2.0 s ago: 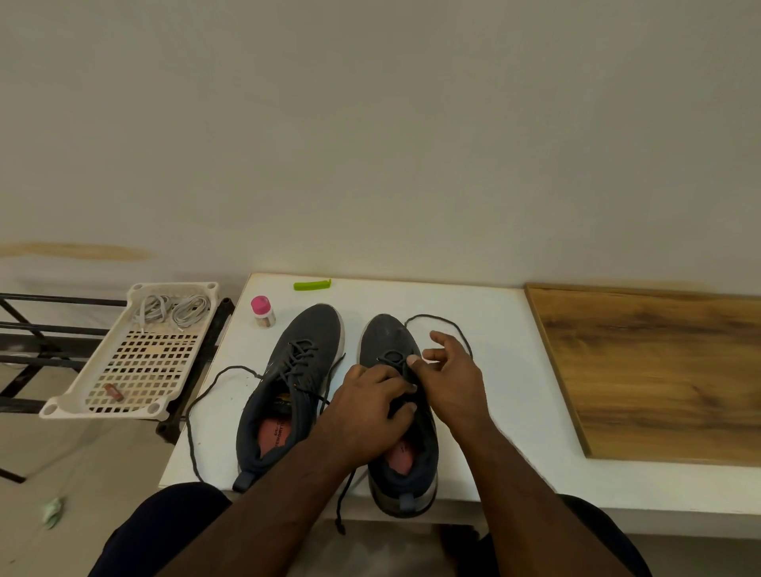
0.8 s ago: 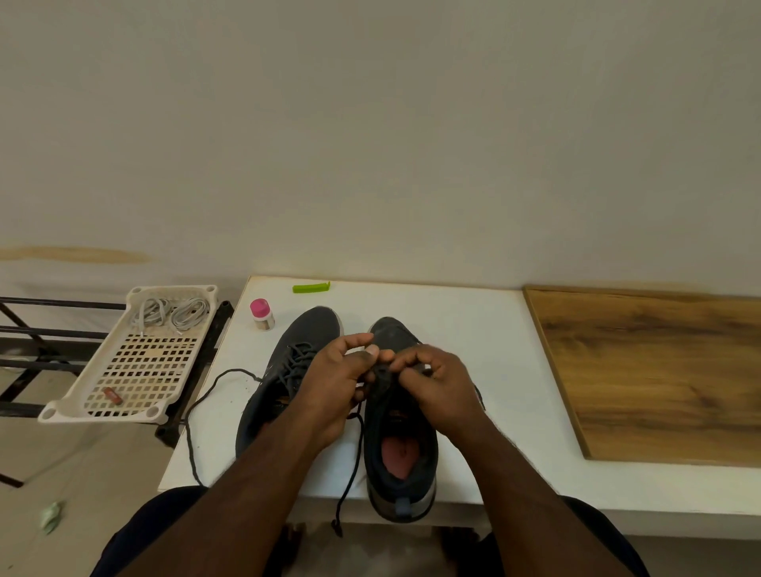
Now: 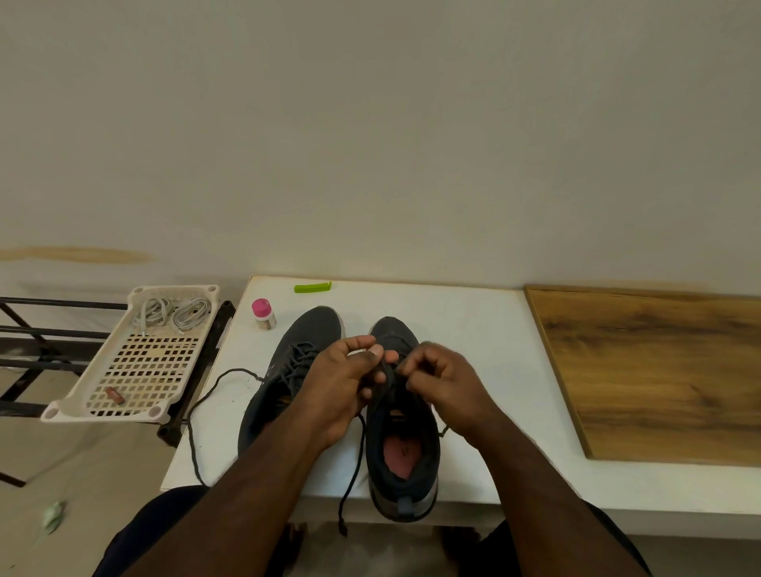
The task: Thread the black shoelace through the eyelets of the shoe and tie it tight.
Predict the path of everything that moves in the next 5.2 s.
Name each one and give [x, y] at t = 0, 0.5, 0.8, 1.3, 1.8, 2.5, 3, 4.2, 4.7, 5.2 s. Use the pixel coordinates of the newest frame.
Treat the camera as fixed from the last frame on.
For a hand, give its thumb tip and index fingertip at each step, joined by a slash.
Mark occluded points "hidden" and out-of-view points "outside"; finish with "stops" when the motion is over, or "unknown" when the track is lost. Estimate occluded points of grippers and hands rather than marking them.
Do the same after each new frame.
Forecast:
black shoelace: [397, 368] [401, 354] [415, 370] [420, 366] [393, 374] [382, 375] [381, 374] [415, 386] [423, 374] [430, 376]
left hand: [378, 350]/[378, 343] [385, 337]/[393, 344] [387, 353]/[398, 344] [402, 385]/[384, 371] [377, 377]/[381, 386] [375, 377]/[378, 379] [363, 375]/[377, 381] [362, 370]/[369, 380] [364, 371]/[371, 379] [359, 366]/[368, 374]
right hand: [406, 374]/[401, 376] [426, 377]/[401, 383] [401, 368]/[400, 346] [440, 349]/[433, 339] [406, 375]/[398, 370] [395, 378]/[393, 371] [392, 376]/[391, 369] [435, 415]/[426, 400] [453, 369]/[439, 350] [376, 414]/[382, 380]

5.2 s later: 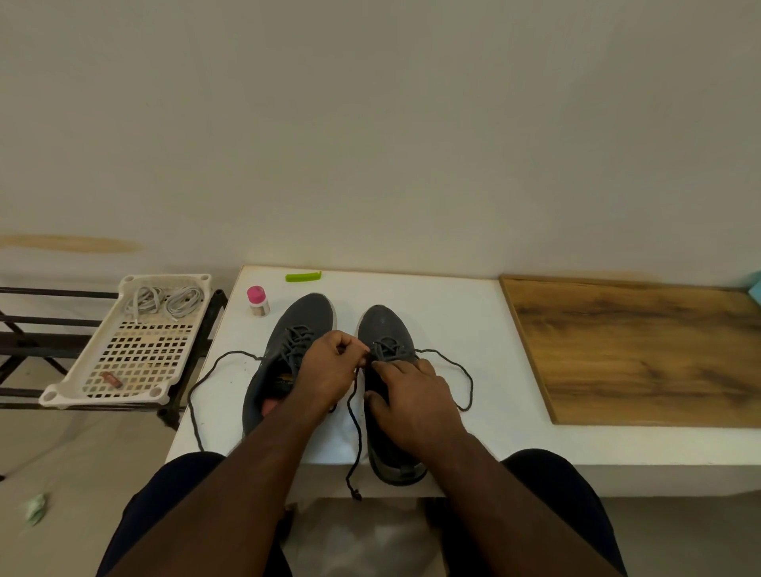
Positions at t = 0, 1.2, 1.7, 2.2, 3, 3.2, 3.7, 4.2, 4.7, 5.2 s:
black shoelace: [419, 351] [379, 358] [370, 359] [367, 365] [355, 367] [361, 369] [362, 367] [356, 417] [361, 373] [365, 375]
left hand: [355, 344]/[363, 350] [357, 334]/[356, 333] [335, 317]/[346, 329] [360, 344]/[359, 357] [346, 330]/[350, 340] [362, 358]/[358, 373] [352, 342]/[353, 355] [349, 365]/[353, 368] [355, 334]/[363, 332] [361, 326]/[368, 311]
right hand: [371, 385]/[376, 356] [372, 388]/[373, 362] [372, 387]/[373, 360] [372, 386]/[372, 362] [370, 388]/[371, 360] [370, 386]/[369, 361] [367, 383]/[373, 354] [381, 384]/[373, 383] [380, 356]/[383, 340] [367, 367]/[371, 326]

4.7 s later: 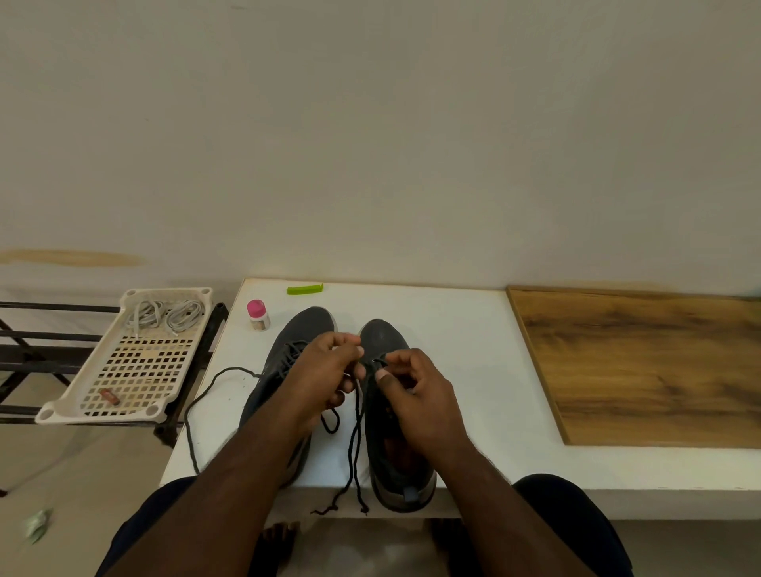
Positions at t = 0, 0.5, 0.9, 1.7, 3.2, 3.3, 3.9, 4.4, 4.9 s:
black shoelace: [359, 393] [363, 395] [369, 340] [389, 356] [347, 360] stops
left hand: [354, 351]/[362, 349] [359, 343]/[366, 328] [336, 338]/[323, 313] [363, 350]/[377, 351] [385, 376]/[388, 384] [387, 378]/[390, 386] stops
right hand: [379, 375]/[383, 358] [366, 386]/[370, 344] [407, 357]/[402, 345] [416, 364]/[408, 359] [411, 382]/[401, 379] [412, 383]/[401, 380] [412, 385]/[400, 381] [407, 385]/[400, 381] [417, 386]/[403, 384]

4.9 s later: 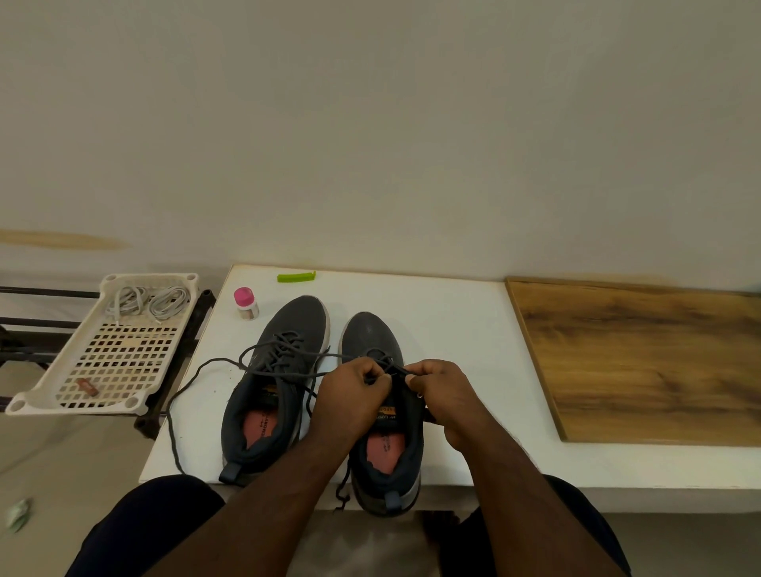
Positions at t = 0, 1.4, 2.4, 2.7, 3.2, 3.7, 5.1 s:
black shoelace: [335, 355] [338, 356] [346, 349] [347, 350] [376, 358] [403, 361] [415, 360]
left hand: [385, 373]/[385, 384] [388, 372]/[393, 382] [380, 386]/[392, 363] [388, 403]/[410, 368] [386, 398]/[408, 376] [382, 400]/[402, 375] [386, 403]/[400, 379]
right hand: [411, 381]/[396, 379] [410, 369]/[397, 374] [418, 363]/[410, 365] [403, 369]/[397, 368] [397, 364]/[394, 373] [419, 339]/[415, 340] [450, 327]/[449, 322]

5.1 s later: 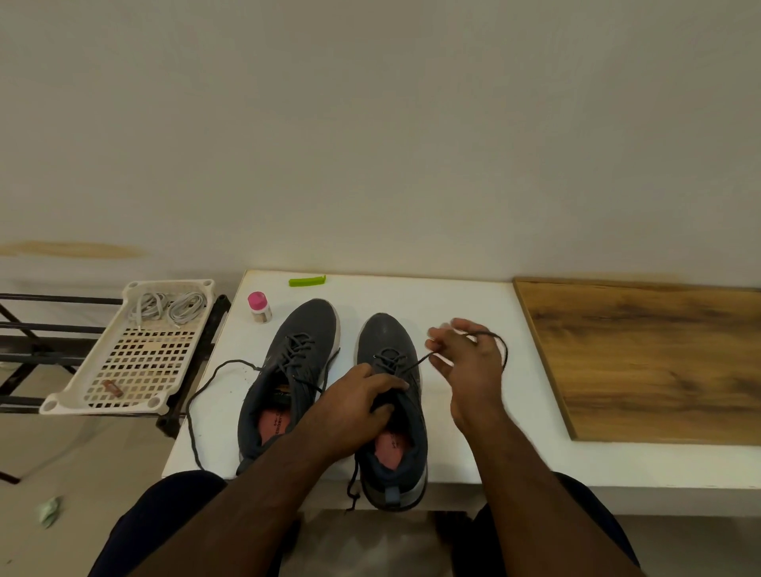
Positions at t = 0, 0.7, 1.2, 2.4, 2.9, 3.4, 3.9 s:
black shoelace: [422, 359] [408, 366] [385, 350] [395, 362] [389, 378] [382, 380] [378, 374]
left hand: [394, 401]/[408, 377] [398, 366]/[388, 357] [376, 336]/[385, 350] [385, 369]/[376, 364] [377, 380]/[375, 384] [368, 380]/[371, 383] [372, 366]/[368, 389]
right hand: [456, 326]/[455, 322] [412, 330]/[395, 343] [412, 370]/[389, 376] [413, 351]/[404, 349] [398, 376]/[394, 380] [390, 376]/[390, 385] [389, 375]/[387, 387]

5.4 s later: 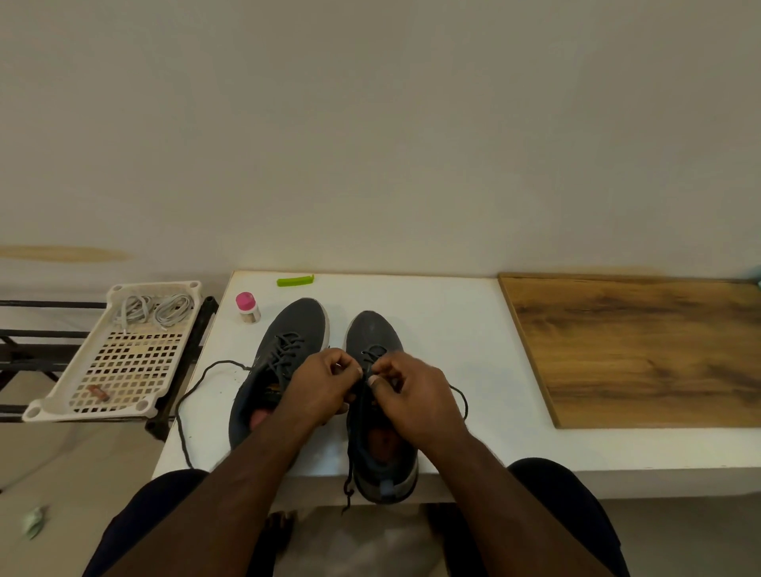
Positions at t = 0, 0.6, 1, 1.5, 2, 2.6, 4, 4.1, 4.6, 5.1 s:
black shoelace: [365, 372] [354, 376] [349, 378] [354, 382] [351, 379] [347, 383] [333, 409] [337, 396] [342, 383] [372, 364]
left hand: [354, 371]/[356, 376] [334, 353]/[342, 361] [342, 353]/[344, 344] [348, 377]/[350, 387] [344, 369]/[349, 365] [340, 363]/[346, 359] [338, 350]/[345, 353] [339, 344]/[349, 336] [332, 340]/[340, 325] [369, 352]/[383, 350]
right hand: [371, 382]/[367, 372] [354, 396]/[350, 378] [357, 395]/[359, 393] [356, 395]/[354, 389] [356, 396]/[354, 389] [356, 394]/[355, 388] [338, 412]/[347, 417] [342, 383]/[349, 365] [369, 369]/[364, 347] [385, 353]/[377, 357]

